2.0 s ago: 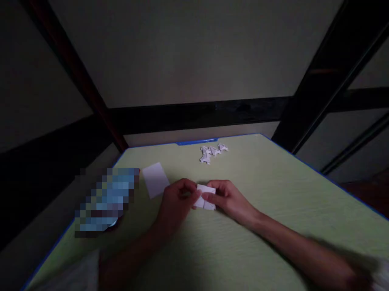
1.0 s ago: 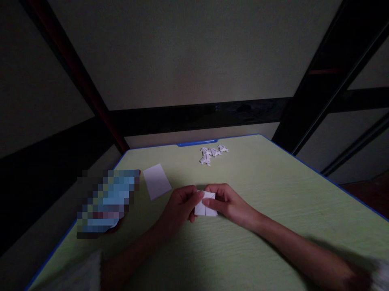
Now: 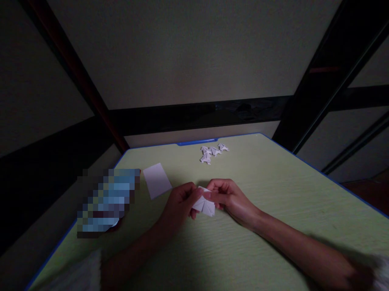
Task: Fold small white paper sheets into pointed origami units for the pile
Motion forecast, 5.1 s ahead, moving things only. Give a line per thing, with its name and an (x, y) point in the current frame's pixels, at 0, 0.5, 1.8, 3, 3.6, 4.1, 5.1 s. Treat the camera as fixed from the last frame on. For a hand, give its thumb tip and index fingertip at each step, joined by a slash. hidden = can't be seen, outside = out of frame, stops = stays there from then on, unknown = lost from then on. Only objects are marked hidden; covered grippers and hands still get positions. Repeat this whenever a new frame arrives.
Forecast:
small folded white origami paper: (204, 202) (204, 198) (202, 196) (202, 200) (199, 193) stops
left hand: (203, 189)/(197, 204) (204, 189)/(198, 199) (207, 195)/(206, 196) (208, 198)/(206, 202) (206, 193)/(204, 192) (206, 196)/(204, 198) (205, 195)/(206, 196)
right hand: (202, 194)/(210, 200) (204, 193)/(213, 188) (207, 193)/(212, 196) (208, 195)/(211, 199) (208, 193)/(212, 197) (207, 192)/(211, 192) (206, 193)/(206, 195)

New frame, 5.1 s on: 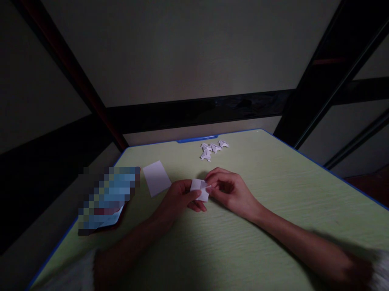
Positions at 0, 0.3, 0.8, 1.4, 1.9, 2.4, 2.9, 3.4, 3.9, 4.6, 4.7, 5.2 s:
left hand: (205, 192)/(206, 193) (206, 193)/(206, 193) (205, 192)/(206, 193) (203, 189)/(203, 192) (201, 186)/(202, 190) (202, 184)/(204, 188) (205, 188)/(204, 194) (205, 191)/(203, 196) (205, 191)/(204, 195) (208, 195)/(205, 198) (207, 191)/(205, 195) (202, 186)/(203, 190)
right hand: (206, 190)/(206, 192) (206, 190)/(204, 194) (208, 191)/(204, 197) (206, 190)/(208, 189) (208, 187)/(210, 191) (209, 188)/(211, 190) (208, 191)/(212, 192) (203, 193)/(211, 196) (204, 188)/(210, 197) (204, 194)/(214, 197) (205, 189)/(214, 195) (205, 190)/(209, 188)

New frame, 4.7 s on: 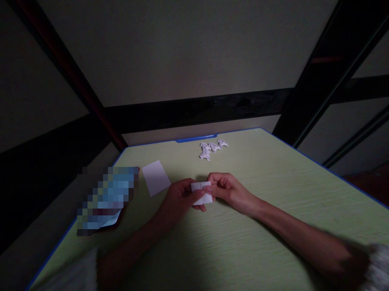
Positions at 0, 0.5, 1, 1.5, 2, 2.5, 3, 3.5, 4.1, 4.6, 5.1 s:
right hand: (204, 188)/(214, 194) (204, 189)/(208, 187) (207, 192)/(205, 190) stops

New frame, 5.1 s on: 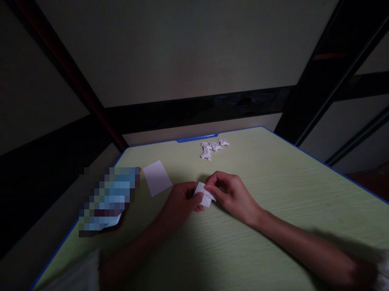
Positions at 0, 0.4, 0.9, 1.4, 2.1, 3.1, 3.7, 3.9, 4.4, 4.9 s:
small folded white origami paper: (204, 195) (203, 194) (204, 198) (207, 202) (202, 190) (197, 182) (200, 186) (200, 185) (202, 194) (204, 201)
left hand: (203, 194)/(207, 198) (206, 192)/(207, 197) (210, 196)/(208, 200) (214, 201)/(210, 201) (206, 188)/(206, 191) (201, 181)/(201, 182) (201, 184)/(198, 191) (201, 184)/(199, 190) (204, 190)/(203, 197) (207, 194)/(203, 203)
right hand: (206, 186)/(208, 190) (204, 182)/(209, 186) (205, 191)/(215, 197) (206, 189)/(215, 198) (207, 182)/(213, 193) (206, 183)/(211, 187) (205, 191)/(211, 175) (208, 187)/(211, 177) (207, 191)/(207, 189) (208, 191)/(208, 195)

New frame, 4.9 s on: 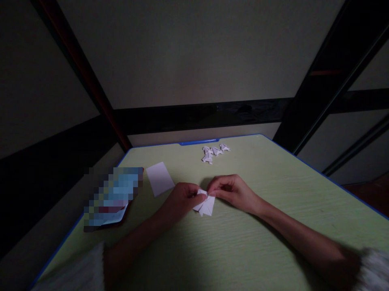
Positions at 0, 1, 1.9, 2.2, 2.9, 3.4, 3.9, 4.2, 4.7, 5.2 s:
small folded white origami paper: (205, 203) (206, 202) (207, 214) (207, 211) (202, 194) (202, 191) stops
left hand: (208, 196)/(203, 205) (208, 200)/(205, 208) (213, 210)/(207, 217) (212, 208)/(207, 214) (206, 191)/(203, 196) (208, 193)/(208, 196) (207, 193)/(207, 195) (205, 195)/(206, 196) (208, 193)/(208, 198) (207, 192)/(207, 196)
right hand: (209, 193)/(209, 197) (205, 194)/(209, 195) (207, 208)/(221, 214) (207, 202)/(217, 210) (206, 195)/(212, 185) (206, 191)/(210, 191) (208, 193)/(207, 194) (210, 194)/(210, 193) (209, 192)/(212, 191) (209, 189)/(214, 184)

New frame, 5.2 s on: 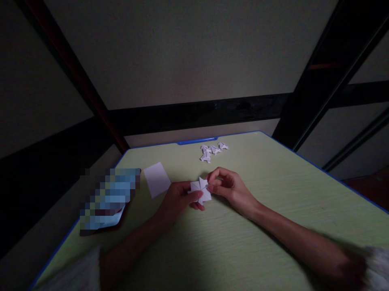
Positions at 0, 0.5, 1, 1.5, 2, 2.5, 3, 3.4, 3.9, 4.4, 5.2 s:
small folded white origami paper: (200, 191) (202, 192) (202, 196) (202, 196) (201, 195) (201, 194) (198, 196) (199, 199) (201, 196) (203, 198) (201, 186)
left hand: (205, 192)/(206, 196) (205, 195)/(207, 195) (204, 189)/(205, 200) (206, 190)/(205, 201) (205, 190)/(205, 198) (205, 188)/(206, 198) (205, 192)/(203, 198) (206, 195)/(205, 201) (208, 192)/(205, 199) (209, 196)/(204, 201) (200, 185)/(195, 180)
right hand: (207, 189)/(212, 184) (208, 186)/(213, 187) (207, 189)/(210, 190) (207, 189)/(213, 191) (208, 189)/(211, 191) (208, 188)/(212, 191) (206, 191)/(210, 190) (201, 195)/(208, 196) (203, 189)/(209, 193) (205, 191)/(213, 197) (206, 193)/(203, 198)

